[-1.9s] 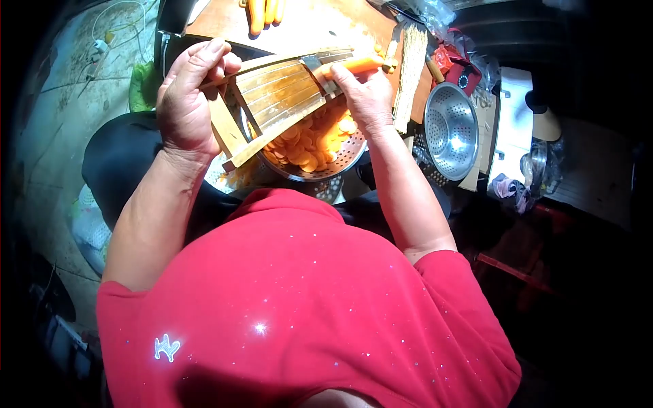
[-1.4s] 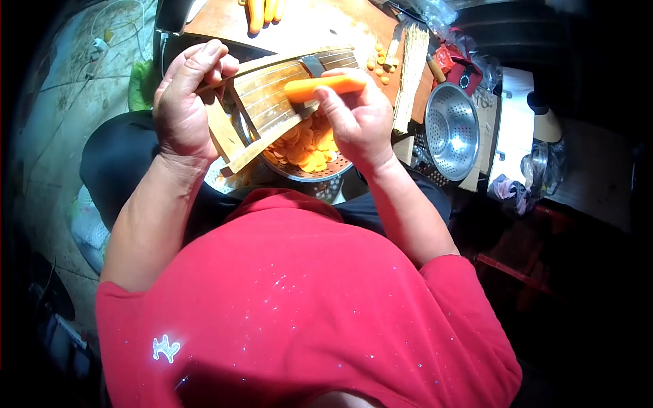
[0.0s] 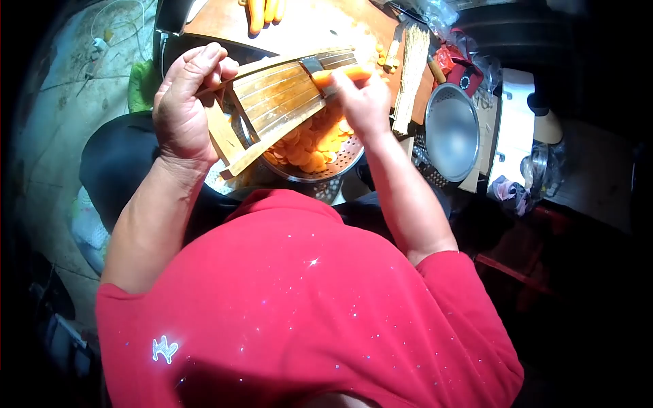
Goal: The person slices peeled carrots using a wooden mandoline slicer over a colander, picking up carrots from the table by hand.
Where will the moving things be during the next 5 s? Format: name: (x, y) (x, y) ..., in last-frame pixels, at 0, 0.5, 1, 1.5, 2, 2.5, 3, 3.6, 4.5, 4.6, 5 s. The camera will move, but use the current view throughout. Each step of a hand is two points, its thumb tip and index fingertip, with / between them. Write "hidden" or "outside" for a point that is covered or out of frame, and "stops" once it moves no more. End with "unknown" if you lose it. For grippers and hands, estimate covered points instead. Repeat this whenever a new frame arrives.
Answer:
peeled carrot: (341, 75) (330, 82) (354, 70) (327, 80) (352, 70) (327, 79) (329, 79) (317, 89) (313, 86) (315, 83) (309, 87)
right hand: (331, 76)/(332, 76) (323, 82)/(327, 82) (350, 68)/(355, 67) (334, 79)/(339, 72) (344, 69)/(348, 68) (327, 80)/(332, 76) (328, 77)/(336, 73) (317, 85)/(326, 85) (324, 83)/(329, 77) (328, 80)/(333, 74) (324, 83)/(326, 83)

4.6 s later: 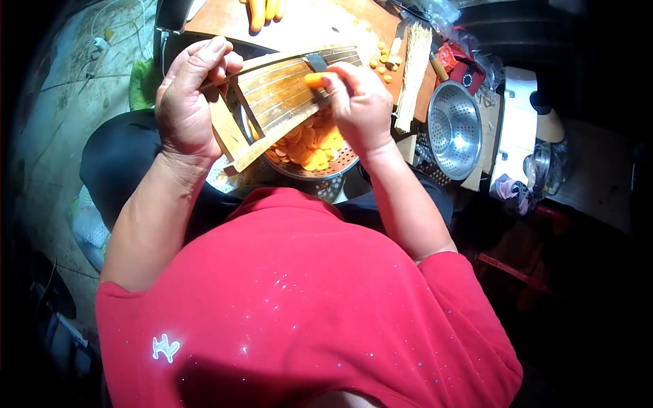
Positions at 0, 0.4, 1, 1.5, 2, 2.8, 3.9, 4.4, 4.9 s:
wooden mandoline slicer: (282, 95) (281, 95) (281, 96) (281, 96) (281, 95) (282, 97) (291, 61) (264, 46) (277, 50)
long peeled carrot: (282, 7) (282, 7) (282, 7) (282, 7) (282, 7) (282, 7) (282, 7) outside outside
right hand: (330, 77)/(335, 71) (326, 80)/(328, 80) (325, 76)/(329, 74) (326, 74)/(331, 77) (338, 69)/(342, 75) (333, 73)/(335, 74) (350, 20)/(351, 22) (278, 9)/(284, 11) outside

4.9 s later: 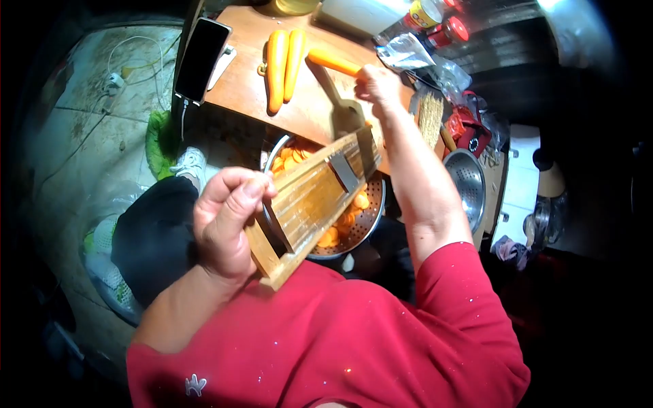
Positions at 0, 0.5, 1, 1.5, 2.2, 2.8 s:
wooden mandoline slicer: (311, 199) (320, 228) stops
long peeled carrot: (338, 63) (381, 159) (384, 163) (382, 165) (387, 158) (394, 155)
right hand: (360, 71)/(359, 75) (435, 172)/(430, 162) (370, 195)/(369, 181) (373, 190)/(374, 182) (374, 180)/(372, 179) (377, 171)/(373, 169)

